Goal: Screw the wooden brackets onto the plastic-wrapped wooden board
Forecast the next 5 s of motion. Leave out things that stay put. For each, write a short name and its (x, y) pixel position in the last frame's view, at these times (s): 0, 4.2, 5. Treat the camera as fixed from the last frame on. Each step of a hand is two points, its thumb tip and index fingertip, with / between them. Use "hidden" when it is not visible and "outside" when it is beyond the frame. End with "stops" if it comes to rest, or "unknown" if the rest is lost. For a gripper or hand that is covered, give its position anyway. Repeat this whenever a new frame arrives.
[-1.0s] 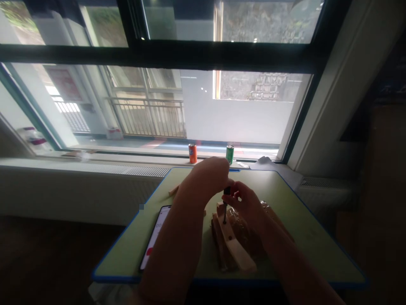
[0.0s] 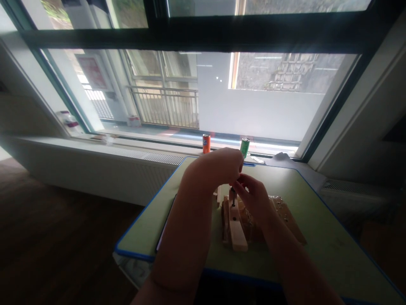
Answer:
right hand: (234, 183)/(231, 182) (229, 191)/(229, 184) (228, 191)/(231, 187)

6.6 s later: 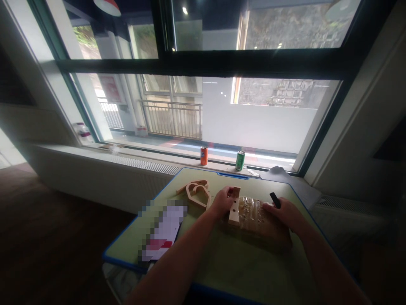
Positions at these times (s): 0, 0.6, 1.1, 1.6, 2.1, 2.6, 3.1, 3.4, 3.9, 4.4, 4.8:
black-handled screwdriver: (275, 201) (278, 200) (278, 199) (278, 200) (278, 199) (277, 201) (260, 193) (241, 186) (242, 187) stops
curved wooden bracket: (234, 208) (238, 210) (238, 210) (238, 210) (239, 211) (239, 213) stops
small metal screw: hidden hidden (227, 187) (233, 195) (238, 207) hidden hidden hidden hidden hidden hidden
left hand: (236, 195)/(238, 192) (226, 196)/(229, 197) (225, 189)/(226, 189) (233, 196)/(234, 195) (239, 208)/(239, 206) (240, 214)/(241, 211) stops
right hand: (266, 204)/(273, 208) (268, 203)/(273, 205) (268, 203)/(272, 204) (268, 204)/(272, 204) (268, 204)/(272, 204) (268, 204)/(272, 205) (258, 190)/(256, 188) (241, 185)/(235, 170) (243, 185)/(237, 172) (239, 187)/(232, 173) (241, 182)/(237, 174)

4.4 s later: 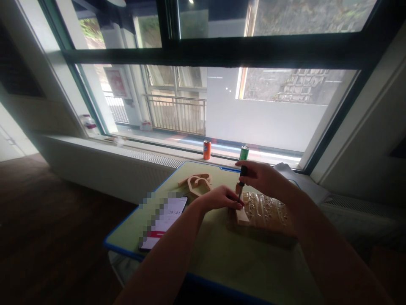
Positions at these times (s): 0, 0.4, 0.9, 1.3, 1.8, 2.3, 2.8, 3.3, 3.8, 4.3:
black-handled screwdriver: (242, 182) (244, 183) (245, 182) (248, 183) (249, 183) (244, 183) (243, 186) (244, 183) (247, 184) (251, 185)
right hand: (242, 179)/(235, 165) (244, 174)/(240, 166) (247, 167)/(244, 167) (248, 168)/(250, 171) (252, 167)/(252, 170) (250, 171)/(243, 165) (248, 173)/(243, 169) (247, 170)/(242, 166) (248, 170)/(248, 170) (253, 176)/(260, 180)

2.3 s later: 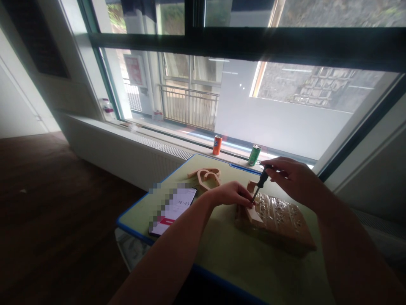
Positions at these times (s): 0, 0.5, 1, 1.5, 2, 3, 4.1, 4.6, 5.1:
right hand: (269, 172)/(261, 164) (267, 173)/(261, 168) (265, 169)/(259, 165) (266, 170)/(265, 170) (271, 177)/(277, 182) (271, 171)/(268, 176) (272, 174)/(269, 171) (270, 173)/(270, 174) (265, 174)/(270, 180)

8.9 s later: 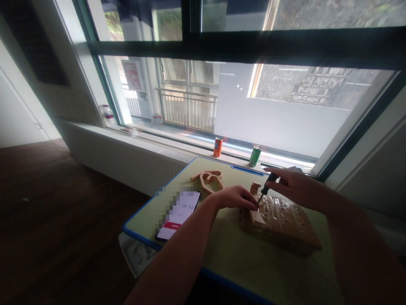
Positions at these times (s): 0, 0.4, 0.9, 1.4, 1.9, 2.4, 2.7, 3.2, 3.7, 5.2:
right hand: (269, 184)/(264, 177) (270, 182)/(273, 182) (272, 182)/(276, 184) (269, 179)/(278, 186) (270, 181)/(282, 188) (269, 181)/(282, 192) (273, 181)/(266, 179) (274, 185)/(271, 181) (274, 181)/(272, 185) (271, 177)/(286, 193)

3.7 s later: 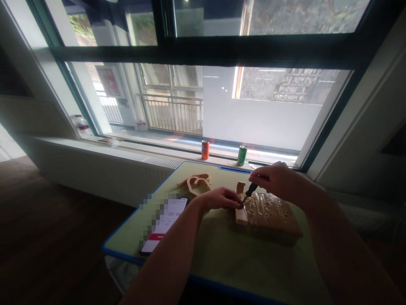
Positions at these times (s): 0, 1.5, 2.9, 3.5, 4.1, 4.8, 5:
black-handled screwdriver: (251, 190) (250, 190) (246, 191) (255, 165) (298, 196) (295, 198) (295, 199)
left hand: (240, 209)/(243, 204) (242, 207)/(244, 204) (246, 200)/(252, 199) (205, 183)/(199, 181) (214, 190)/(207, 186) (218, 179)/(216, 189) (216, 180)/(211, 188)
right hand: (252, 179)/(252, 183) (250, 175)/(266, 188) (246, 183)/(251, 191) (277, 157)/(271, 156) (303, 183)/(300, 193) (296, 187)/(296, 192) (296, 187)/(296, 193)

